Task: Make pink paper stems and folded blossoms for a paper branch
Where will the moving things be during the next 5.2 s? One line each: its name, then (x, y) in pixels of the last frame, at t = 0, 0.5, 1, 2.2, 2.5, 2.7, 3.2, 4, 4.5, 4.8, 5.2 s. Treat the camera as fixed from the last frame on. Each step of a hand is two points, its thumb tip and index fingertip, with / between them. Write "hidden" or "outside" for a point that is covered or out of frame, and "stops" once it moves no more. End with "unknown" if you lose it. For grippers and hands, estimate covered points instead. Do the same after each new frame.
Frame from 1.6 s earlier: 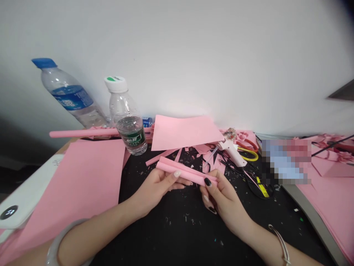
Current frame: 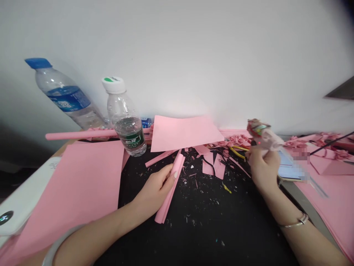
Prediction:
hot glue gun: (265, 137) (235, 170) (207, 177) (209, 171) (210, 169) (211, 168) (213, 164) (204, 181) (202, 189) (200, 195) (200, 190)
left hand: (178, 173)/(180, 177) (177, 171)/(181, 166) (178, 173)/(178, 154) (178, 173)/(181, 156) (178, 174)/(181, 158) (178, 175)/(182, 158) (178, 175)/(180, 158) (176, 173)/(177, 155) (174, 171)/(177, 155) (174, 170)/(177, 154) (175, 169)/(174, 152)
right hand: (251, 146)/(252, 156) (231, 181)/(230, 185) (211, 186)/(206, 186) (209, 179)/(214, 187) (209, 177)/(214, 184) (210, 175)/(213, 183) (212, 171)/(214, 180) (206, 190)/(215, 200) (204, 198)/(216, 206) (204, 203)/(212, 211) (203, 200)/(214, 209)

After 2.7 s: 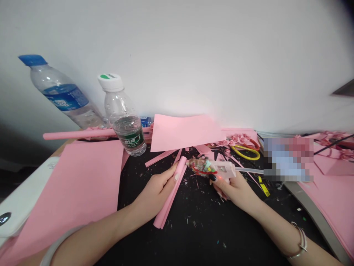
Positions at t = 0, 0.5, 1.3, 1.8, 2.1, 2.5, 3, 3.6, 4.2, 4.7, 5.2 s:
short rolled pink paper tube: (171, 192) (171, 192) (171, 191) (170, 189) (170, 188) (169, 187) (169, 188) (168, 187) stops
hot glue gun: (212, 168) (214, 165) (205, 182) (203, 191) (201, 196) (202, 191) (202, 192) (200, 192) (198, 200) (196, 209) (197, 209)
left hand: (178, 175)/(182, 158) (178, 175)/(181, 158) (176, 173)/(177, 155) (174, 172)/(177, 155) (174, 171)/(177, 154) (175, 170)/(174, 152) (174, 170)/(176, 154) (173, 168)/(175, 153) (173, 168)/(175, 153) stops
right hand: (211, 176)/(214, 184) (214, 171)/(215, 180) (207, 191)/(217, 201) (204, 199)/(217, 208) (205, 205)/(213, 213) (204, 202)/(215, 210) (203, 201)/(215, 210) (203, 202)/(210, 210) (203, 209)/(208, 216) (200, 218)/(211, 224) (201, 218)/(210, 224)

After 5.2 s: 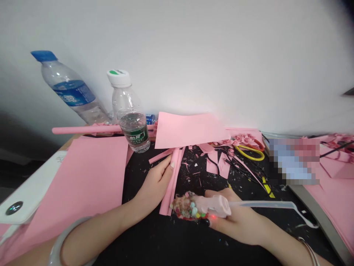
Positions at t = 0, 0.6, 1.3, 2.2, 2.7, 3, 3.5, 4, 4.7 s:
short rolled pink paper tube: (171, 182) (173, 185) (174, 189) stops
hot glue gun: (200, 206) (206, 186) (212, 175) (217, 168) (218, 168) (220, 167) (219, 168) stops
left hand: (175, 164)/(177, 150) (178, 167)/(178, 150) (181, 171)/(183, 152) stops
right hand: (205, 215)/(214, 222) (208, 196)/(219, 208) (212, 185)/(220, 197) (215, 175)/(216, 184) (215, 175)/(216, 186) (217, 174)/(217, 184) (217, 176)/(218, 185) (217, 175)/(218, 184) (215, 176)/(219, 190)

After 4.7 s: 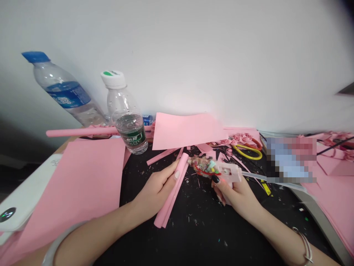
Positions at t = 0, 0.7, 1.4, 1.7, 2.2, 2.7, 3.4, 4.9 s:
short rolled pink paper tube: (172, 191) (172, 190) (171, 188) (171, 191) (172, 191) (171, 190) (170, 189) (168, 183)
hot glue gun: (216, 169) (216, 167) (209, 180) (216, 167) (213, 173) (213, 176) (207, 187) (200, 210)
left hand: (178, 173)/(182, 154) (179, 171)/(180, 152) (178, 170)/(179, 153) (179, 172)/(182, 153) (179, 170)/(183, 153) (177, 169)/(178, 155) (176, 167)/(178, 154) (170, 163)/(172, 150)
right hand: (213, 176)/(217, 190) (215, 175)/(219, 190) (209, 189)/(212, 195) (216, 175)/(215, 187) (212, 181)/(213, 191) (214, 184)/(214, 193) (208, 198)/(214, 207) (202, 218)/(215, 223)

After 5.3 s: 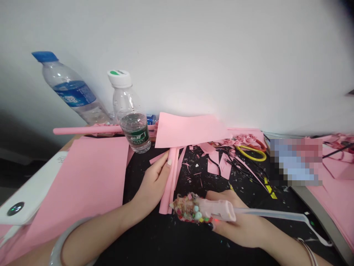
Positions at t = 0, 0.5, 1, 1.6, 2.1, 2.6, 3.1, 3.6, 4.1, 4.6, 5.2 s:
hot glue gun: (203, 209) (205, 206) (205, 207) (205, 200) (206, 196) (206, 197) (207, 194) (206, 199) (206, 203) (206, 205) (208, 196)
right hand: (206, 218)/(216, 223) (209, 215)/(217, 220) (207, 218)/(219, 220) (208, 210)/(217, 218) (209, 205)/(218, 214) (209, 203)/(219, 214) (210, 203)/(216, 212) (211, 208)/(215, 215) (211, 210)/(216, 216) (210, 210)/(216, 216) (211, 206)/(219, 214)

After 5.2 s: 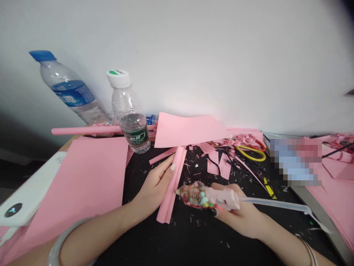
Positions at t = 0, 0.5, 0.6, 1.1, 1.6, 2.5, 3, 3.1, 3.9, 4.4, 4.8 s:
hot glue gun: (208, 197) (211, 189) (211, 187) (215, 181) (210, 194) (212, 189) (213, 186) (210, 199) (211, 191) stops
right hand: (211, 207)/(219, 215) (212, 197)/(219, 207) (212, 196)/(221, 208) (214, 190)/(217, 198) (212, 203)/(220, 211) (212, 198)/(218, 205) (214, 196)/(222, 207) (212, 208)/(223, 214) (213, 202)/(218, 212) (210, 203)/(220, 211) (213, 200)/(218, 208)

